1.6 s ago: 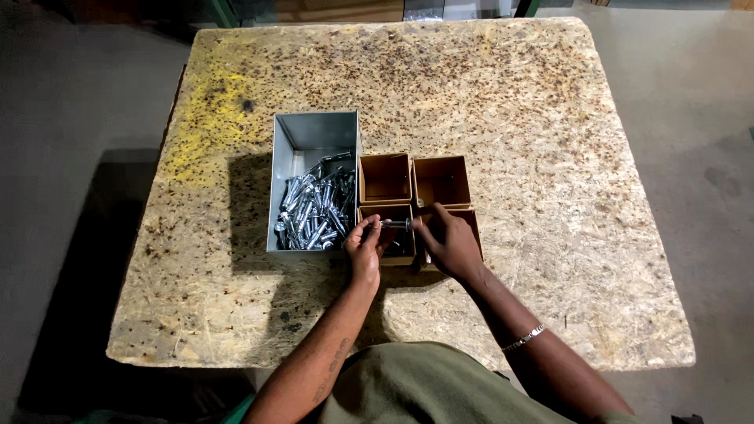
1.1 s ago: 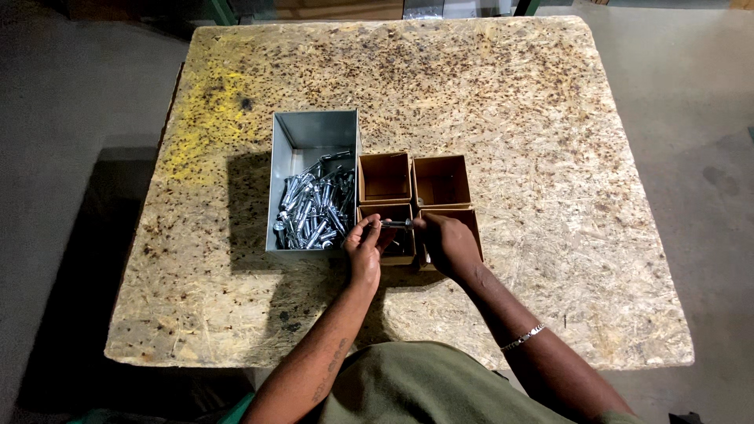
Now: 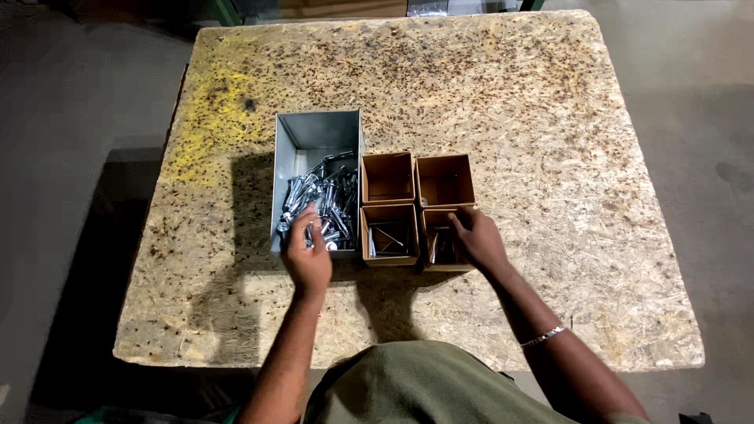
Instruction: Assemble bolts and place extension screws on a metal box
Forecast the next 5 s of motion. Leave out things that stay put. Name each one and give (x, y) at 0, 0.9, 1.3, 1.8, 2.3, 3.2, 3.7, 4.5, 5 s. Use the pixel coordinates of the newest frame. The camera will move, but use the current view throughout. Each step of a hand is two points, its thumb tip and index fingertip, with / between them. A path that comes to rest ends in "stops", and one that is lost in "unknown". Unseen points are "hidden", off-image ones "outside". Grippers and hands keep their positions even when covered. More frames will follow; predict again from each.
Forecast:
silver threaded bolt: hidden hidden (401, 218) (394, 212) (397, 214) (371, 214) (375, 216) (376, 222) (370, 234)
silver expansion sleeve: hidden hidden (447, 206) (438, 207) (437, 210) (372, 207) (376, 213) (377, 220) hidden
silver flat washer: hidden hidden hidden hidden hidden hidden hidden (382, 205) (378, 229)
left hand: (317, 223)/(317, 218) (394, 230)/(391, 241) (415, 222)/(419, 211) (386, 210)/(383, 206) (388, 215)/(383, 213) (368, 217)/(379, 223) (368, 219)/(379, 226) (368, 225)/(375, 230) (369, 229)/(374, 235)
right hand: (447, 213)/(447, 215) (445, 240)/(442, 223) (449, 202)/(463, 195) (444, 202)/(459, 201) (443, 205)/(459, 204) (428, 187)/(428, 170) (427, 194)/(430, 196) (383, 196)/(383, 194) (377, 180)/(380, 180)

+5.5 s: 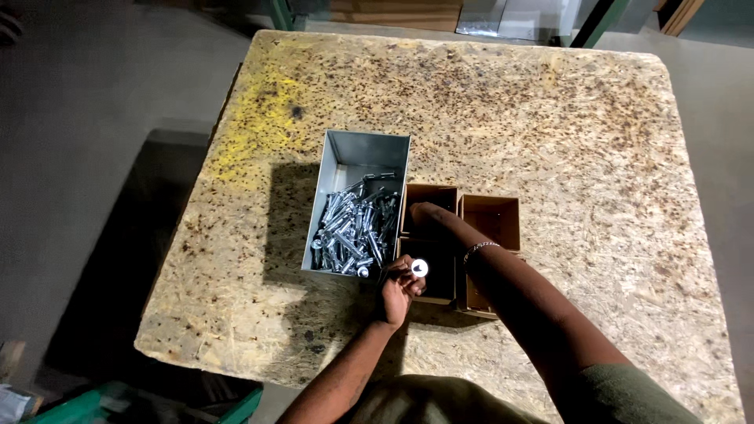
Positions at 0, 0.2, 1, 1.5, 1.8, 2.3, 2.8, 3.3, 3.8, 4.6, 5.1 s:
silver threaded bolt: (410, 272) (413, 274) (416, 275) (416, 272) (415, 264) (422, 267) (425, 267) (427, 271) (429, 267) (428, 266) hidden
silver flat washer: (419, 269) (422, 271) (425, 271) (424, 266) (423, 255) hidden hidden hidden (438, 262) (439, 260) hidden
small hex nut: hidden hidden hidden hidden (441, 239) hidden hidden hidden (443, 259) (454, 270) hidden
left hand: (408, 263)/(413, 274) (409, 267)/(416, 279) (411, 269)/(413, 280) (413, 269)/(414, 279) (413, 266)/(415, 277) (415, 274)/(423, 283) (421, 273)/(421, 293) (421, 270)/(425, 296) (414, 267)/(417, 279) (416, 267)/(422, 275) (371, 265)/(374, 261)
right hand: (421, 243)/(419, 229) (411, 237)/(415, 225) (409, 224)/(414, 219) (427, 211)/(430, 207) (437, 240)/(439, 234) (450, 272)/(438, 263) (443, 275)/(446, 273) (453, 274)/(450, 274) (454, 272)/(461, 266) (464, 278)/(456, 258) (493, 265)/(500, 266)

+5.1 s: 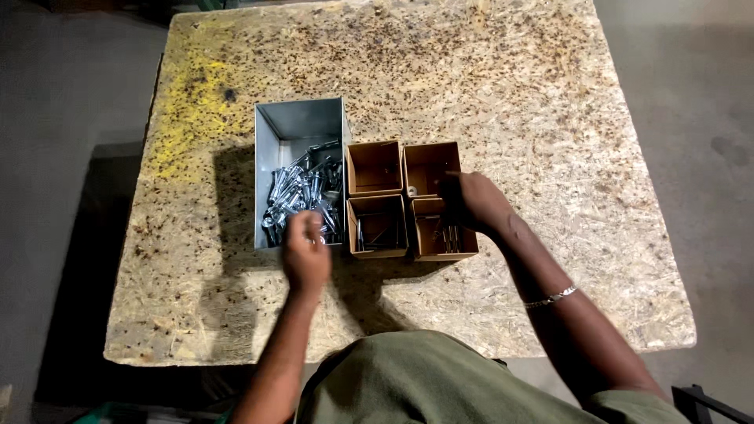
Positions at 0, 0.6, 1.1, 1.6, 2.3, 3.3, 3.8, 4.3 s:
silver threaded bolt: hidden hidden hidden (396, 215) (394, 222) (355, 233) (374, 241) (377, 241)
silver expansion sleeve: hidden hidden (447, 213) (452, 210) (430, 198) (355, 228) (374, 240) (377, 240)
left hand: (316, 222)/(319, 218) (348, 227)/(344, 214) (381, 225)/(379, 236) (395, 220)/(396, 216) (391, 224)/(393, 217) (349, 215)/(362, 223) (368, 227)/(373, 236) (373, 227)/(377, 237)
right hand: (434, 201)/(441, 201) (436, 237)/(445, 233) (461, 202)/(458, 200) (474, 200)/(469, 203) (426, 217)/(436, 173) (418, 174)/(416, 179) (419, 196)/(420, 193) (421, 188)/(421, 189)

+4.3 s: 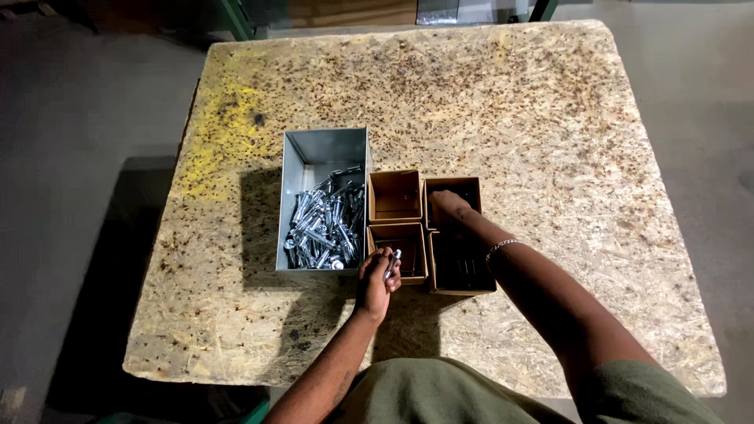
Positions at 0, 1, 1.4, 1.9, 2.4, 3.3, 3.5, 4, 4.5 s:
left hand: (389, 250)/(392, 259) (387, 251)/(387, 253) (381, 261)/(387, 260) (383, 266)/(391, 260) (388, 262)/(396, 259) (388, 259)/(393, 264) (389, 261)/(393, 265) (392, 260)/(393, 266) (397, 260)/(400, 265)
right hand: (437, 213)/(437, 213) (395, 238)/(394, 237) (395, 204)/(399, 199) (402, 193)/(403, 195) (402, 211)/(397, 182) (409, 257)/(406, 260) (405, 258)/(402, 258) (400, 252)/(417, 265) (400, 243)/(418, 269)

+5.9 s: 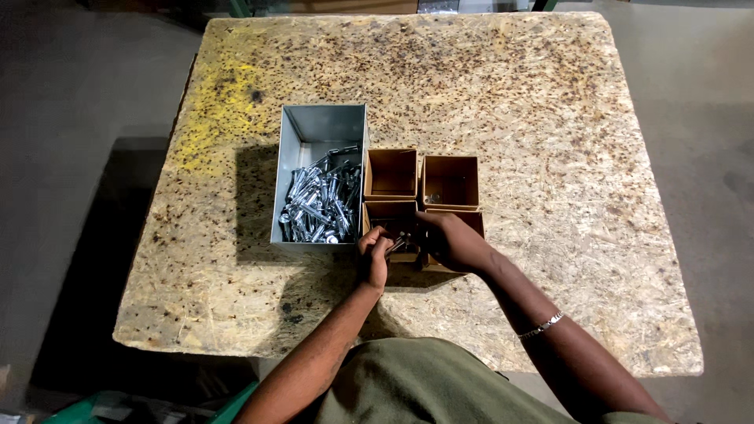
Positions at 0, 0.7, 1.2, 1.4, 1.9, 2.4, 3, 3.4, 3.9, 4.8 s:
silver expansion sleeve: hidden hidden hidden hidden (446, 218) (448, 215) (459, 213) (447, 225) (444, 226) (395, 217)
left hand: (391, 239)/(392, 244) (350, 221)/(353, 220) (400, 230)/(399, 225) (388, 228)/(391, 233) (404, 221)/(405, 218) (422, 231)/(421, 220) (415, 224)/(410, 222) (407, 216)/(401, 214) (404, 219)/(399, 217) (383, 213)/(383, 222)
right hand: (414, 244)/(415, 236) (430, 215)/(432, 241) (456, 229)/(450, 227) (445, 240)/(445, 239) (441, 238)/(439, 219) (458, 215)/(457, 207) (466, 212)/(461, 195) (442, 228)/(438, 219) (439, 227)/(435, 219) (419, 174)/(418, 176)

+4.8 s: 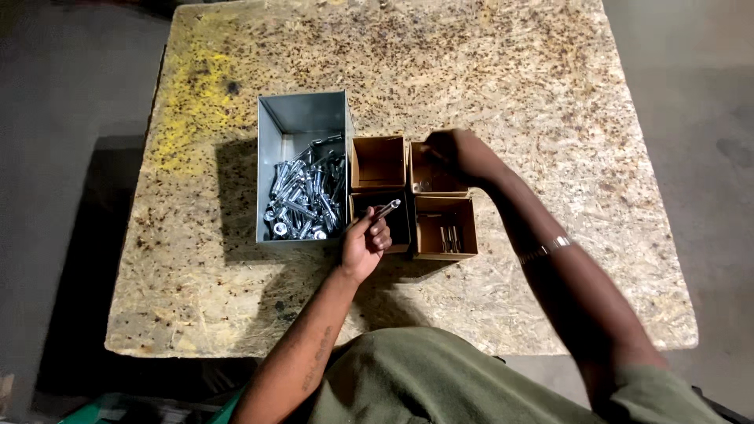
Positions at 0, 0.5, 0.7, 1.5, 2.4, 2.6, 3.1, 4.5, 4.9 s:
silver threaded bolt: (384, 212) (373, 225) (382, 227) (384, 224) (385, 222) (381, 224) (380, 228) stops
silver expansion sleeve: (386, 210) (374, 224) (383, 227) (387, 223) (385, 222) (381, 224) (380, 228) hidden hidden
silver flat washer: hidden hidden hidden hidden (394, 215) (390, 219) (391, 225) (383, 231) (385, 229)
right hand: (409, 162)/(408, 163) (410, 186)/(415, 188) (421, 193)/(423, 189) (429, 176)/(431, 181) (393, 210)/(393, 207) (390, 218)/(390, 211) (383, 173)/(381, 169) (369, 189)/(370, 182) (368, 195)/(373, 182)

